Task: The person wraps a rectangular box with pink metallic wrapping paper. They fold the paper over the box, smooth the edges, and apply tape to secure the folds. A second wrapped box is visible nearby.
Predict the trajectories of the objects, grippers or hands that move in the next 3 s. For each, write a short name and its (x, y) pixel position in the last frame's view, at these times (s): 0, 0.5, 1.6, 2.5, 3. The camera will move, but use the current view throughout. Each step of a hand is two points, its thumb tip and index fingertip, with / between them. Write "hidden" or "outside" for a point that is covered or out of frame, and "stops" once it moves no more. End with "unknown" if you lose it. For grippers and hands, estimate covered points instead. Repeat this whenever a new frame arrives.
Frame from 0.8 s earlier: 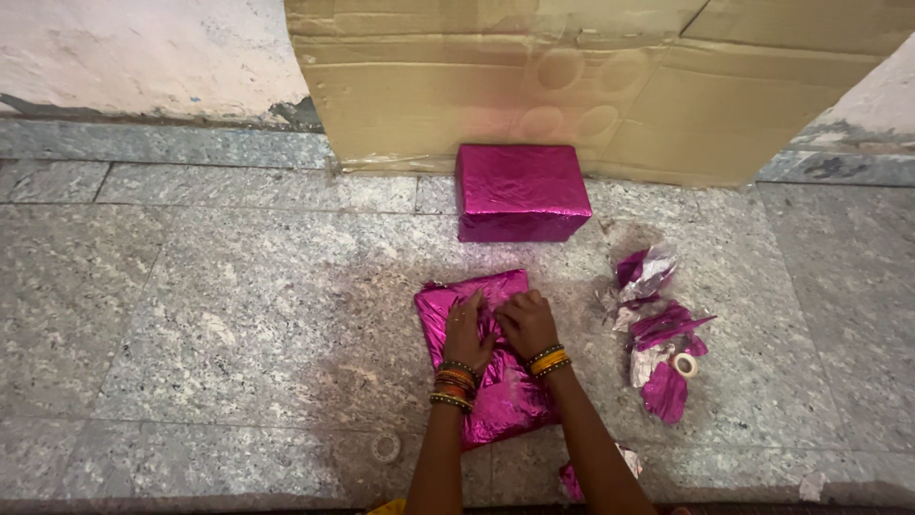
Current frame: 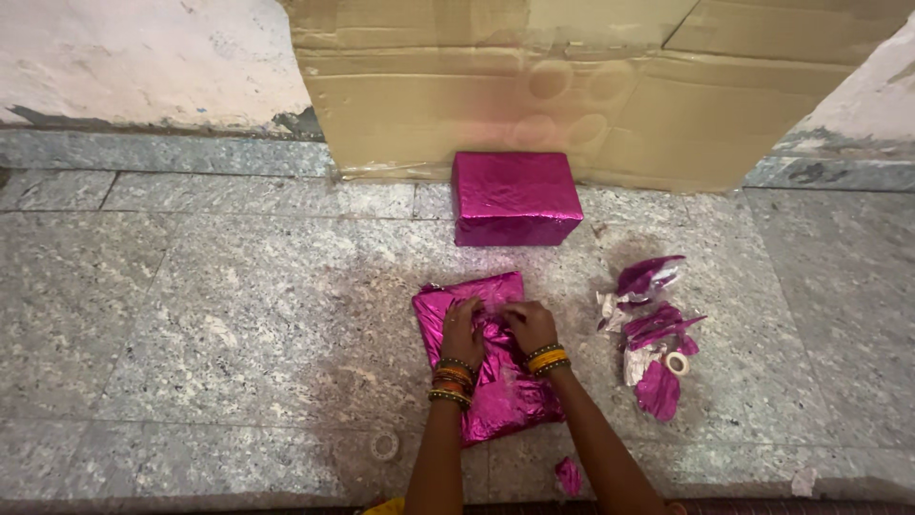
left hand: (479, 324)/(478, 297) (480, 325)/(477, 298) (487, 321)/(488, 312) (493, 327)/(496, 314) (526, 340)/(503, 303)
right hand: (508, 313)/(504, 306) (491, 322)/(485, 305) (502, 334)/(498, 322) (565, 314)/(558, 310) (560, 328)/(555, 325)

